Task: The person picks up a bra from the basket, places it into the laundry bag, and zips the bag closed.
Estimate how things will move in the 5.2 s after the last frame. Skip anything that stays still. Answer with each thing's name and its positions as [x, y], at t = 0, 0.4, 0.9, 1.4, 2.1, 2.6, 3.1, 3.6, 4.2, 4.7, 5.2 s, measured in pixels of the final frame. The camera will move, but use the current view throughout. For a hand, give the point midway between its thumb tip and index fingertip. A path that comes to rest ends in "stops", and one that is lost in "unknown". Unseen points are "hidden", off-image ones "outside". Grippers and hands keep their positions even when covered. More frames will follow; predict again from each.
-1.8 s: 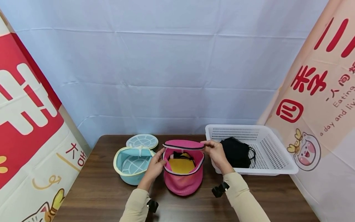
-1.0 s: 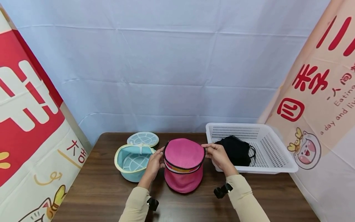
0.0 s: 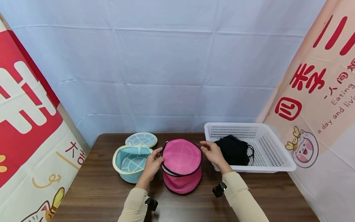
left hand: [167, 152] [169, 154] [170, 154] [169, 154] [168, 154] [174, 149] [179, 145] [186, 141] [190, 144] stops
right hand: [205, 144] [202, 145] [201, 147] [201, 147] [201, 147] [200, 146] [199, 146] [198, 146] stops

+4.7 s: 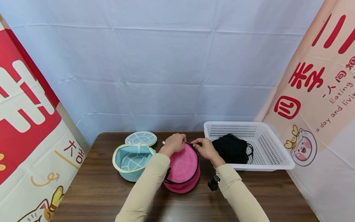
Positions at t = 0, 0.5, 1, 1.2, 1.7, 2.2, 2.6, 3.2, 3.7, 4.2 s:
pink mesh laundry bag: [182, 166] [182, 167] [181, 168] [180, 166] [178, 162] [177, 159] [176, 157] [177, 158] stops
left hand: [189, 143] [187, 143] [184, 143] [181, 141] [175, 139] [170, 137] [166, 137] [168, 138] [176, 135] [187, 138]
right hand: [196, 144] [196, 145] [198, 147] [199, 147] stops

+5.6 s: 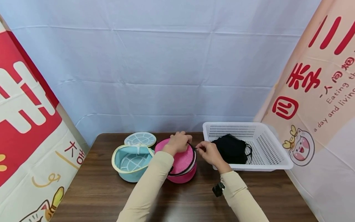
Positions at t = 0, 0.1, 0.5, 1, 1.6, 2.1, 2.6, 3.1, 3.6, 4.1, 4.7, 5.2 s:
left hand: [193, 145] [192, 145] [193, 145] [191, 144] [185, 141] [177, 139] [173, 138] [172, 138] [172, 138] [180, 136] [194, 140] [197, 145]

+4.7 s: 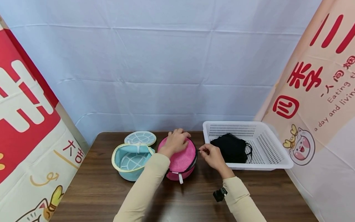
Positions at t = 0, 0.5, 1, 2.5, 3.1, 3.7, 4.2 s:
left hand: [194, 139] [197, 145] [195, 143] [191, 142] [185, 139] [182, 138] [179, 138]

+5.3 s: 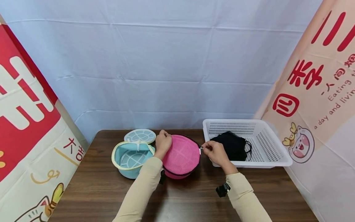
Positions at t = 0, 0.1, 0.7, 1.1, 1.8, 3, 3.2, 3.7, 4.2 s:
left hand: [173, 135] [173, 135] [175, 137] [176, 137] [175, 139] [160, 148] [157, 148] [148, 148] [140, 150]
right hand: [207, 148] [207, 148] [210, 147] [211, 145] [209, 148] [223, 147] [225, 145] [229, 144] [231, 143]

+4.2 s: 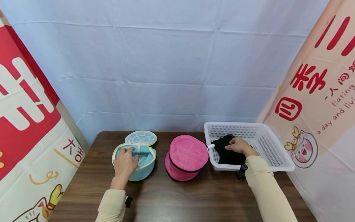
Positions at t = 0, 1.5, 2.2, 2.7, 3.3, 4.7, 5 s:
left hand: [141, 152] [120, 155] [119, 161] stops
right hand: [233, 146] [243, 151] [243, 150] [239, 152] [239, 146] [235, 143] [233, 143]

